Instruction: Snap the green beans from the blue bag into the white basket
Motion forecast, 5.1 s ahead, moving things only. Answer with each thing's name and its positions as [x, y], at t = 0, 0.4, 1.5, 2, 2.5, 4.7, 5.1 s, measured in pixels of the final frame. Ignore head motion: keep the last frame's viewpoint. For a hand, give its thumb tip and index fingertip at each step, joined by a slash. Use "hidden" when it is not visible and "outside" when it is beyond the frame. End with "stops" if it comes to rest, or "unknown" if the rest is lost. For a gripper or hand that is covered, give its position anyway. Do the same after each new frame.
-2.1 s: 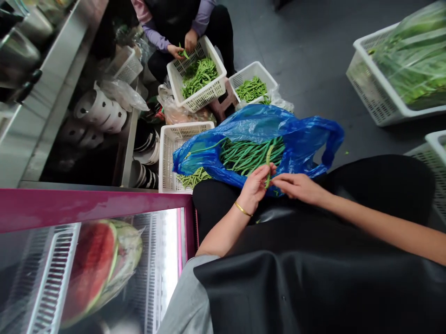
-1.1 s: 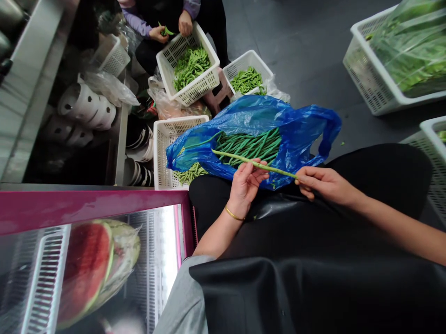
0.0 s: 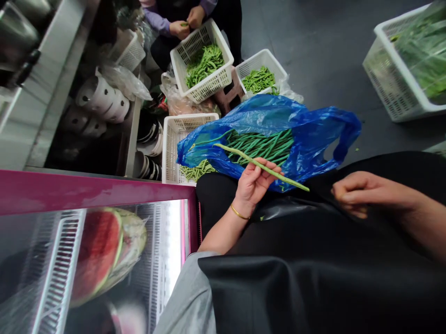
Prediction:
long green bean: [262, 166] [266, 169] [259, 165] [267, 172] [268, 172] [289, 148] [309, 156]
left hand: [262, 162]/[265, 162] [269, 168]/[274, 163] [275, 171]/[273, 166] [279, 177]/[278, 170] [278, 176]/[278, 168] [253, 154]/[255, 148] [285, 173]/[279, 184]
right hand: [333, 195]/[347, 207] [306, 168]/[300, 170] [280, 172]/[283, 175] [293, 172]/[294, 178] [296, 187]/[288, 182] [339, 165]/[317, 162] unknown

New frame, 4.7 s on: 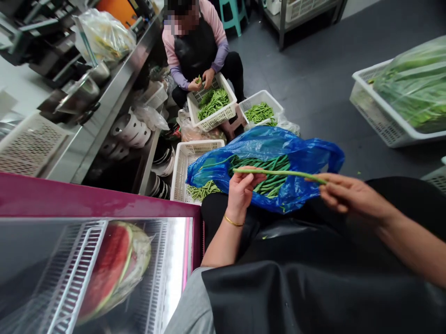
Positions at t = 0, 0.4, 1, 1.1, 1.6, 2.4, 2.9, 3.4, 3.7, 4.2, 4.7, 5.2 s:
long green bean: [280, 173] [297, 180] [276, 200] [276, 202] hidden hidden hidden hidden hidden hidden hidden hidden
bunch of snapped green bean pieces: hidden hidden hidden hidden [266, 194] [264, 207] [250, 197] [250, 192] [258, 193] [251, 192] [255, 192] [242, 191]
long green bean: hidden hidden hidden hidden hidden hidden hidden hidden [270, 186] [261, 188] [271, 182] [288, 192]
left hand: [250, 177]/[253, 172] [278, 193]/[275, 204] [285, 191]/[284, 203] [286, 196]/[282, 207] [256, 180]/[270, 177] [271, 193]/[272, 196] [253, 183]/[259, 190] [242, 180]/[257, 174] [270, 188]/[267, 190] [265, 182]/[266, 186] [270, 190]/[273, 193] [245, 174]/[248, 185]

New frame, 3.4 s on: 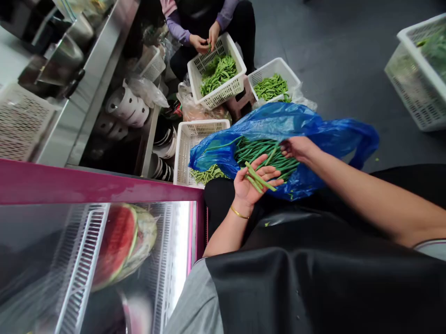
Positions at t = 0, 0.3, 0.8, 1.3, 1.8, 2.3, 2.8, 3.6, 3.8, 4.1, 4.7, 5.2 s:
bunch of snapped green bean pieces: [257, 179] [265, 179] [258, 178] [263, 179] [248, 177] [259, 177] [276, 189] [260, 188] [258, 187] [268, 185] [275, 189] [272, 189]
long green bean: hidden [279, 172] [269, 174] [283, 168] [303, 180] [273, 196] [283, 201] hidden hidden hidden hidden hidden
long green bean: hidden hidden hidden hidden hidden hidden hidden hidden hidden [272, 174] [281, 184] [285, 186]
left hand: [249, 165]/[266, 159] [280, 174]/[276, 177] [274, 168]/[274, 172] [281, 177]/[283, 181] [252, 159]/[255, 171] [275, 168]/[269, 176] [296, 197]/[289, 193] [271, 180]/[271, 178] [270, 177]/[267, 181] [275, 168]/[278, 172] [292, 183]/[289, 184] [290, 188]/[281, 192]

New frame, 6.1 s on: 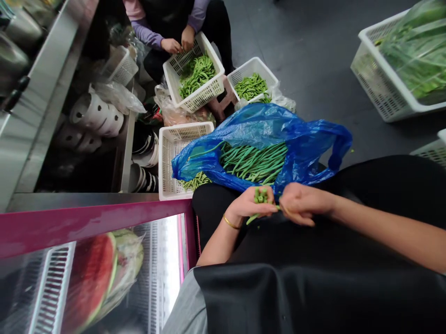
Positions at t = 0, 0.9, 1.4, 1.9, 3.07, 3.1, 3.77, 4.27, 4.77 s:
bunch of snapped green bean pieces: [260, 198] [231, 175] [254, 180] [254, 193] [258, 202] [258, 201] [254, 198] [251, 189] [264, 199]
long green bean: hidden hidden [258, 168] [268, 171] [276, 195] [277, 192] hidden hidden hidden
left hand: [278, 205]/[269, 201] [236, 165]/[235, 165] [260, 166]/[263, 169] [272, 187]/[272, 180] [275, 195]/[269, 195] [275, 194]/[270, 194] [267, 194]/[266, 185] [260, 180]/[263, 176] [267, 183]/[266, 182]
right hand: [280, 209]/[296, 222] [273, 171]/[270, 168] [265, 174]/[258, 170] [289, 202]/[284, 198] [287, 194]/[286, 197] [288, 193]/[284, 194] [286, 195]/[288, 195] [263, 140]/[266, 140] [290, 189]/[295, 194]

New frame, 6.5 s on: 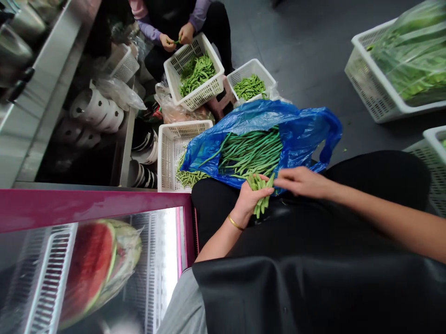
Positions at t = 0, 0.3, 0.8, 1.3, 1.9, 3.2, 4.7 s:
bunch of snapped green bean pieces: [261, 193] [258, 193] [146, 142] hidden hidden hidden hidden
long green bean: hidden hidden hidden [218, 149] [264, 164] [276, 183] hidden
left hand: [276, 190]/[268, 181] [280, 198]/[274, 185] [163, 145]/[138, 139] [213, 159]/[212, 160] [269, 168]/[270, 171] [274, 184]/[274, 192] [252, 168]/[257, 174]
right hand: [272, 188]/[284, 192] [273, 183]/[288, 188] [279, 191]/[280, 188] [250, 180]/[252, 182] [273, 195]/[288, 201] [286, 181]/[290, 184] [250, 166]/[251, 167]

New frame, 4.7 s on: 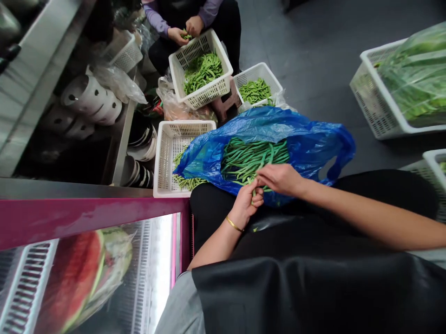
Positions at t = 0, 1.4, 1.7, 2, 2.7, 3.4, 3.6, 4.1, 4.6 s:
long green bean: [257, 180] [279, 203] [281, 195] [280, 195] hidden hidden hidden hidden hidden
small bunch of snapped green bean pieces: [253, 193] [261, 196] [270, 199] [271, 197] [252, 193] [270, 203] [267, 198] [264, 205] [248, 198]
long green bean: hidden hidden hidden hidden hidden [275, 189] [274, 191] [270, 188] [281, 180]
left hand: [260, 179]/[263, 185] [270, 181]/[268, 188] [288, 198]/[281, 198] [286, 201]/[280, 205] [262, 182]/[263, 185] [282, 187]/[277, 193] [277, 184]/[273, 184] [275, 192]/[277, 191] [249, 185]/[249, 187]
right hand: [258, 176]/[257, 177] [282, 197]/[286, 200] [287, 194]/[281, 185] [282, 188]/[288, 194] [236, 150]/[231, 149] [292, 204]/[282, 201] [289, 200]/[285, 200] [291, 192]/[292, 191] [266, 188]/[270, 187]

